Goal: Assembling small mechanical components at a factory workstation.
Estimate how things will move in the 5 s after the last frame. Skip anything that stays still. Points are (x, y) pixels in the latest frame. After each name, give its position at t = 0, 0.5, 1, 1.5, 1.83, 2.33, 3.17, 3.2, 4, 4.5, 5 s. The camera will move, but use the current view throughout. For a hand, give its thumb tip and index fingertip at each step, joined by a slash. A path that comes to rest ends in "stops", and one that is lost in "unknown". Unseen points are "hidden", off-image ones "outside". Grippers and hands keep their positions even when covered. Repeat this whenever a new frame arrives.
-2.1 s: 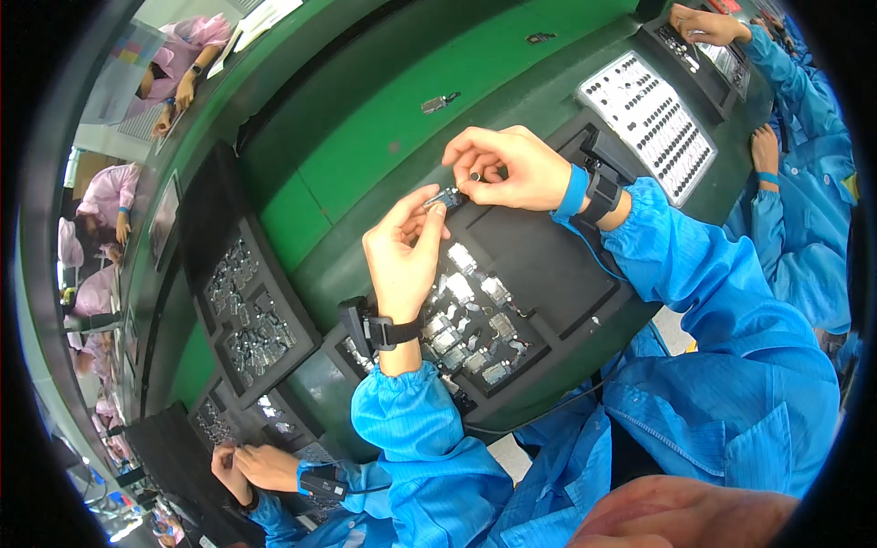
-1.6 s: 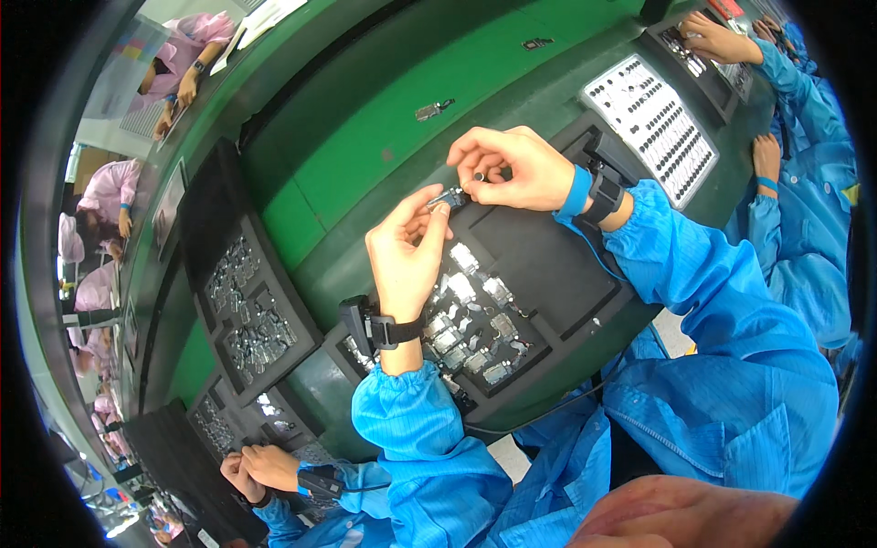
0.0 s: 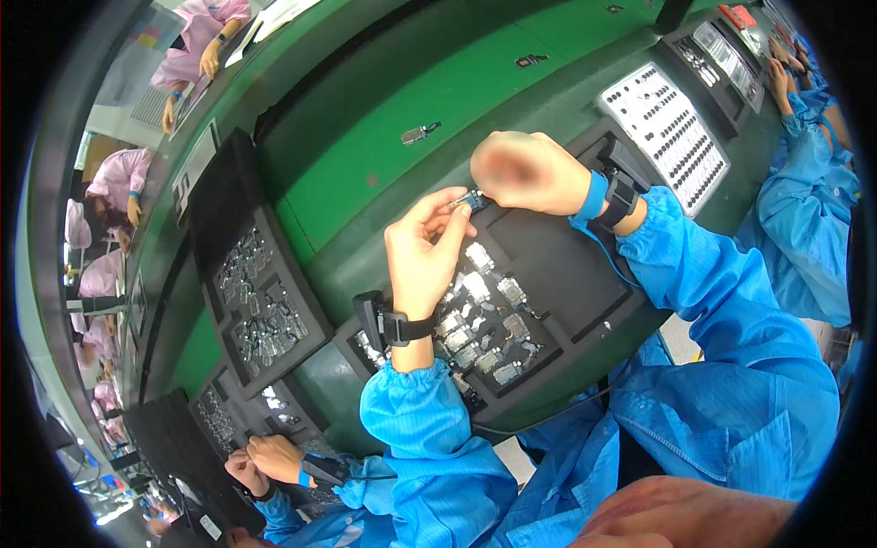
small silver and black component: (469, 201) (468, 199) (474, 207) (475, 201) (533, 222) (517, 223) (506, 227) stops
small silver and black component: (418, 133) (418, 133) (418, 133) (418, 133) (418, 133) (418, 133) (418, 133) (418, 133) (357, 190) (335, 213) (439, 229)
left hand: (466, 210)/(462, 191) (465, 209)/(460, 191) (469, 214)/(468, 197) (468, 213)/(462, 196) (515, 226)/(509, 222) (508, 236)/(498, 225) (466, 231)/(464, 218) (446, 223)/(443, 208) (335, 211)/(323, 210) (333, 216)/(319, 218) (441, 217)/(430, 204)
right hand: (493, 191)/(480, 172) (490, 188)/(485, 175) (491, 194)/(493, 188) (490, 172)/(484, 163) (509, 94)/(501, 88) (502, 108)/(495, 97) (644, 125)/(637, 116) (643, 131)/(636, 120) (635, 136)/(618, 127) (449, 166)/(442, 169) (459, 179)/(456, 180)

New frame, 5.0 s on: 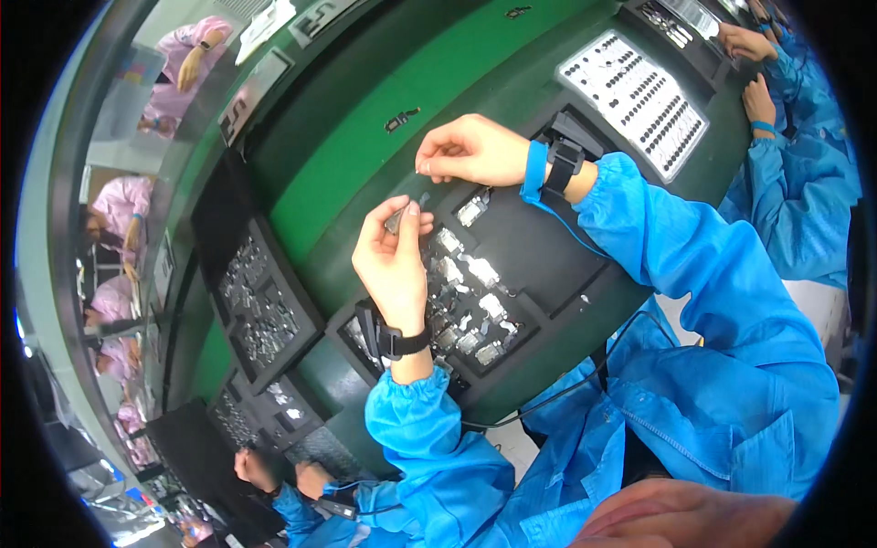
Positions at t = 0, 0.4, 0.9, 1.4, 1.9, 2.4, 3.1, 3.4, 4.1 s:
small silver and black component: (401, 215) (394, 209) (409, 210) (416, 207) (417, 208) (442, 203) (501, 217) (501, 206) (488, 218)
small silver and black component: (400, 121) (400, 121) (400, 121) (400, 121) (400, 121) (400, 121) (400, 121) (400, 121) (331, 192)
right hand: (425, 166)/(426, 168) (438, 169)/(442, 168) (443, 189)/(448, 188) (442, 188)/(448, 190) (440, 191)/(447, 192) (439, 176)/(432, 174) (442, 114)/(441, 113) (445, 109)/(443, 106) (672, 81)/(659, 72)

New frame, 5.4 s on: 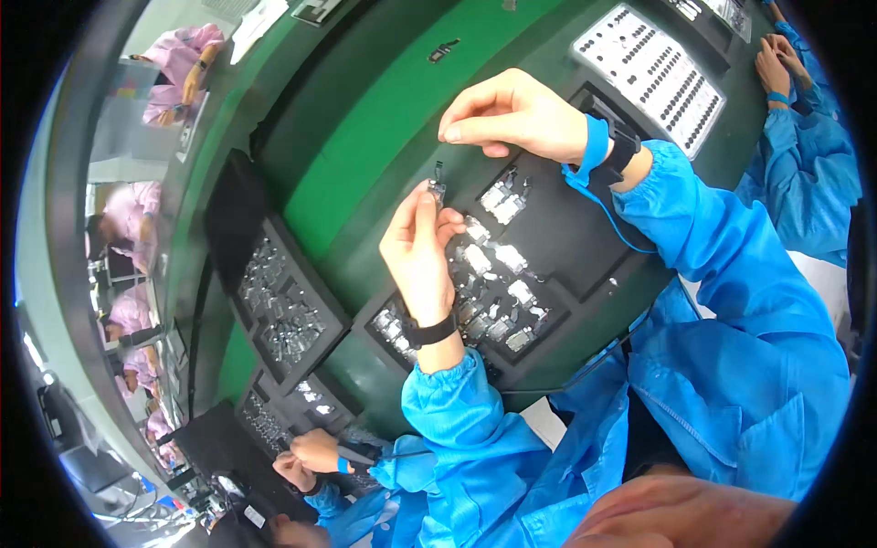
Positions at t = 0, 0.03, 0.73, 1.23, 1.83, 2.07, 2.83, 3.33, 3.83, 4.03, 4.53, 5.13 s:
small silver and black component: (436, 189) (439, 188) (445, 187) (455, 196) (444, 191) (443, 192) (439, 192) (441, 193) (445, 189) (447, 190) (456, 193) (447, 192)
left hand: (428, 195)/(430, 181) (430, 194)/(431, 181) (437, 194)/(436, 181) (452, 198)/(453, 191) (445, 197)/(435, 182) (448, 198)/(436, 183) (446, 197)/(434, 182) (446, 197)/(435, 184) (447, 196)/(437, 181) (449, 198)/(439, 183) (458, 200)/(449, 185) (451, 196)/(441, 182)
right hand: (447, 139)/(438, 144) (451, 136)/(443, 140) (464, 154)/(456, 151) (466, 187)/(456, 180) (468, 178)/(464, 172) (468, 178)/(464, 171) (461, 177)/(459, 169) (459, 178)/(457, 172) (462, 174)/(460, 169) (465, 174)/(462, 169) (474, 184)/(469, 178) (471, 180)/(470, 172)

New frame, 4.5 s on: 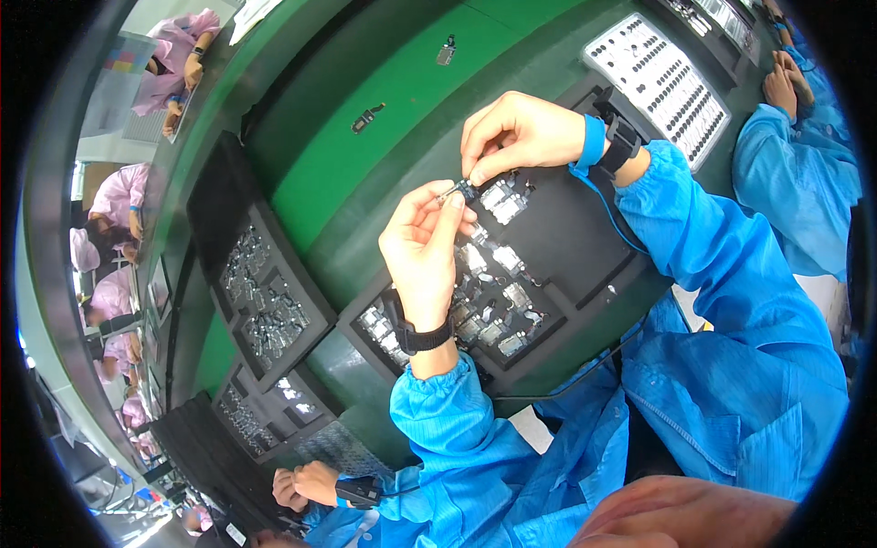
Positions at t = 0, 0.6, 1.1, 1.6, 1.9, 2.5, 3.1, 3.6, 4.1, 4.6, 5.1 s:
small silver and black component: (459, 189) (449, 187) (442, 183) (443, 183) (443, 189) (448, 182) (464, 194) (468, 197) (461, 188) (456, 192) (566, 225)
left hand: (457, 197)/(448, 181) (450, 192)/(440, 177) (442, 191)/(430, 175) (447, 190)/(434, 174) (447, 199)/(435, 182) (458, 187)/(447, 172) (470, 195)/(464, 181) (473, 199)/(469, 186) (467, 195)/(459, 180) (459, 198)/(450, 182) (471, 192)/(458, 185)
right hand: (475, 181)/(470, 174) (473, 177)/(472, 168) (467, 171)/(465, 165) (469, 167)/(467, 161) (467, 174)/(468, 167) (469, 163)/(471, 158) (482, 174)/(482, 176) (483, 181)/(483, 181) (483, 178)/(484, 175) (473, 176)/(472, 175) (481, 113)/(480, 120)

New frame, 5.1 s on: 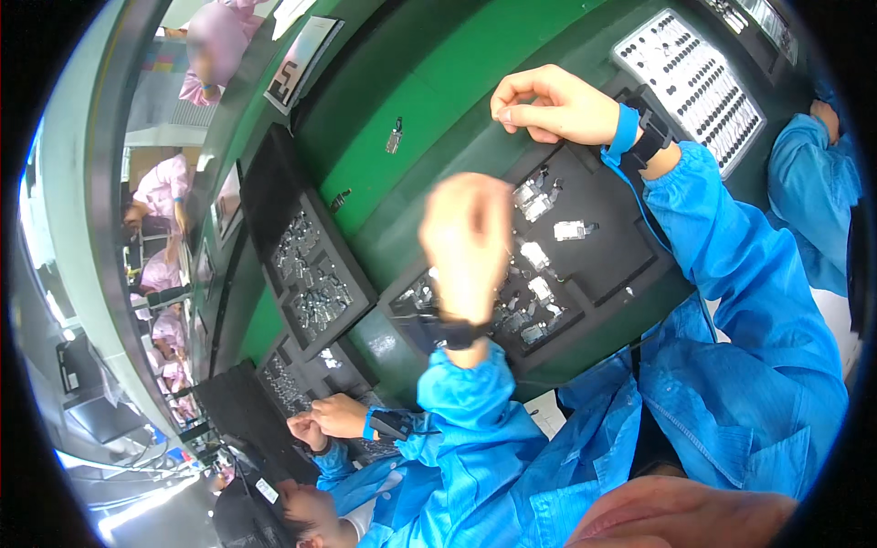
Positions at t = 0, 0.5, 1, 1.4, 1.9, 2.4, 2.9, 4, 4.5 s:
small silver and black component: (573, 230) (573, 230) (573, 230) (573, 230) (573, 230) (573, 230) (573, 230) (559, 224) (448, 212)
small dark metal component: (340, 200) (340, 200) hidden hidden hidden hidden (438, 203) (475, 218) hidden
small silver and black component: (393, 137) (393, 137) (393, 137) (393, 137) (393, 137) (359, 180) (464, 187) (489, 213) hidden
left hand: (488, 198)/(477, 191) (362, 187)/(349, 179) (340, 188)/(326, 192) (334, 180)/(314, 190) (351, 191)/(352, 170) (357, 192)/(337, 180) (439, 208)/(428, 184) (543, 242)/(541, 226) (452, 216)/(449, 201)
right hand: (494, 123)/(495, 129) (487, 109)/(481, 111) (489, 106)/(484, 108) (488, 112)/(483, 115) (488, 116)/(479, 115) (486, 112)/(481, 114) (490, 108)/(483, 108) (487, 113)/(483, 118) (483, 160)/(482, 159)

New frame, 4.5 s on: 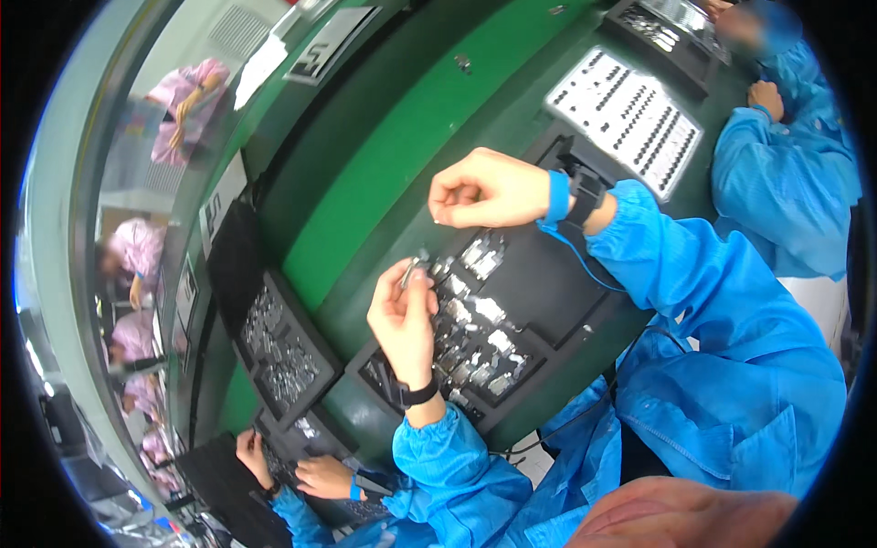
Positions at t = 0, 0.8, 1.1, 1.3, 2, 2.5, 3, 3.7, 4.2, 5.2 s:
small silver and black component: (414, 269) (431, 269) (430, 271) (429, 271) (429, 272) (435, 271) (437, 268) (437, 268) (430, 272) (519, 261)
left hand: (418, 272)/(414, 258) (435, 268)/(434, 258) (435, 268)/(434, 259) (435, 269)/(433, 259) (436, 269)/(435, 260) (444, 270)/(440, 262) (447, 269)/(442, 260) (446, 270)/(442, 262) (438, 273)/(440, 267) (506, 273)/(500, 268)
right hand: (443, 217)/(442, 216) (452, 256)/(448, 248) (452, 256)/(449, 250) (450, 256)/(445, 248) (452, 253)/(451, 246) (456, 263)/(456, 247) (457, 257)/(457, 243) (456, 256)/(455, 243) (443, 255)/(444, 253) (450, 159)/(444, 154)

